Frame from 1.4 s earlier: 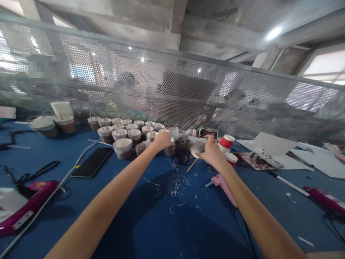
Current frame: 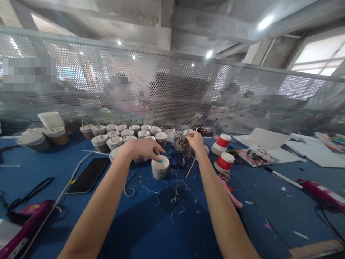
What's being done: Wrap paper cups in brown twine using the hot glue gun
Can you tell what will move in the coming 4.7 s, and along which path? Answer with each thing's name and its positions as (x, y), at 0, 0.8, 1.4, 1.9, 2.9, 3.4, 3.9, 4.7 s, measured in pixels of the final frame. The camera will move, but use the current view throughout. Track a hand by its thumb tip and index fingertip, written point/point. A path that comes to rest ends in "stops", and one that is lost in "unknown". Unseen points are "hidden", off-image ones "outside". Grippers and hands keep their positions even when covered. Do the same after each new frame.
tangled bundle of twine: (181, 142) (173, 125) (204, 113) (203, 113) (195, 127) (195, 127) (199, 126) (194, 119)
left hand: (159, 160)/(165, 154) (174, 129)/(168, 118) (175, 128)/(170, 112) (186, 153)/(184, 153) (154, 127)/(148, 134) (127, 120)/(118, 131) (77, 152)/(97, 141) (176, 135)/(175, 136)
right hand: (187, 137)/(187, 135) (181, 128)/(186, 115) (197, 116)/(193, 112) (203, 112)/(197, 111) (193, 128)/(197, 124) (193, 126)/(198, 127) (197, 121)/(198, 124) (195, 119)/(192, 121)

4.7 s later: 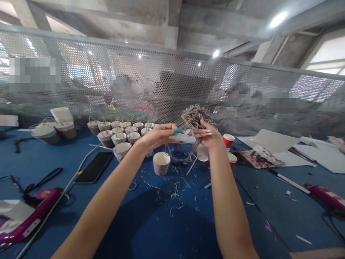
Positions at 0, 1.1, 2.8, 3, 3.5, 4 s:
tangled bundle of twine: (196, 117) (195, 128) (189, 153) stops
blue-handled scissors: (180, 155) (180, 155) (180, 155) (193, 151) (200, 135) (199, 137)
left hand: (178, 131)/(177, 133) (132, 108)/(129, 110) (155, 114)/(149, 117) (155, 113)/(149, 116) (155, 112)/(149, 115) (147, 115)/(144, 114)
right hand: (198, 118)/(195, 119) (193, 124)/(194, 128) (176, 147)/(176, 147) (190, 155)/(190, 154) (203, 136)/(200, 132) (202, 117)/(185, 135)

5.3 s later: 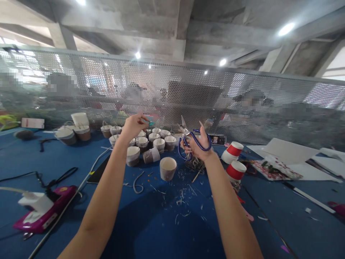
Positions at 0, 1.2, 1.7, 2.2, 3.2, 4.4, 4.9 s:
blue-handled scissors: (192, 139) (196, 137) (197, 137) (200, 138) (186, 160) stops
cut length of twine: hidden hidden hidden (161, 132) (165, 146) (179, 142) (175, 142)
left hand: (149, 126)/(148, 123) (151, 133)/(152, 131) (151, 133)/(152, 131) (149, 125)/(148, 123) (169, 132)/(170, 129) (169, 142)/(175, 139) (155, 143)/(162, 143)
right hand: (201, 126)/(179, 136) (213, 125)/(188, 140) (207, 124)/(188, 138) (194, 128)/(193, 131) (179, 146)/(178, 141) (181, 141)/(182, 143) (190, 138)/(190, 142)

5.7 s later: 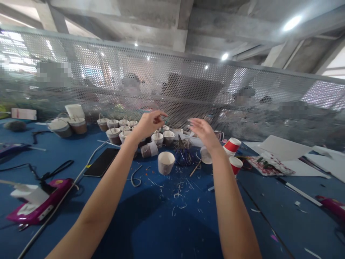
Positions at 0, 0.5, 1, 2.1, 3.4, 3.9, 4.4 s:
cut length of twine: (159, 132) (174, 130) (172, 126) (169, 127) hidden hidden hidden
thin metal wire: hidden hidden hidden hidden hidden (198, 132) (204, 127)
left hand: (163, 123)/(167, 117) (163, 127)/(170, 122) (144, 119)/(150, 118) (135, 113)/(139, 108) (129, 139)/(144, 136) (135, 139)/(148, 136) (139, 142)/(153, 138)
right hand: (190, 128)/(191, 120) (188, 132)/(183, 129) (198, 131)/(198, 132) (207, 140)/(210, 144) (193, 145)/(194, 142) (196, 135)/(197, 133) (215, 121)/(216, 121)

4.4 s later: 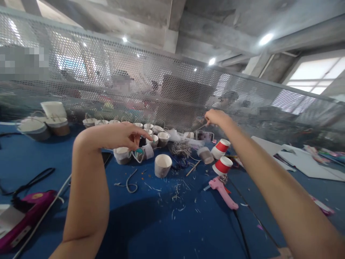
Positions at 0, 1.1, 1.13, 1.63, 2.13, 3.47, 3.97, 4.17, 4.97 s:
pink hot glue gun: (220, 189) (220, 189) (220, 189) (220, 189) hidden hidden (203, 164) (206, 164) (202, 167)
cut length of twine: hidden (181, 163) (182, 161) (172, 175) (166, 183) (176, 181) stops
thin metal wire: (198, 129) hidden hidden (197, 130) (189, 129) (155, 211) (158, 205) (160, 202) (161, 202)
left hand: (138, 146)/(151, 141) (177, 155)/(181, 152) (174, 156)/(178, 154) (140, 178)/(143, 180) (133, 165)/(137, 163) (163, 200)/(164, 190) (166, 204)/(165, 196) stops
right hand: (209, 124)/(210, 124) (189, 160)/(191, 166) (187, 160)/(189, 166) (205, 156)/(206, 160) (195, 173)/(200, 181) unknown

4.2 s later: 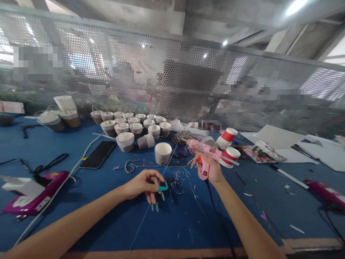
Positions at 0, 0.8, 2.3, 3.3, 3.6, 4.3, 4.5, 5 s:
pink hot glue gun: (204, 151) (200, 154) (200, 155) (196, 158) (198, 157) (193, 160) (202, 157) (240, 185)
thin metal wire: (157, 186) (158, 186) (158, 185) (158, 185) (159, 186) (158, 185) (158, 186) (155, 193)
right hand: (201, 154)/(196, 159) (196, 158)/(195, 163) (195, 161)/(195, 166) (192, 164)/(187, 166) (193, 161)/(189, 163) (187, 166)/(183, 167) (195, 162)/(193, 166) (236, 188)/(248, 192)

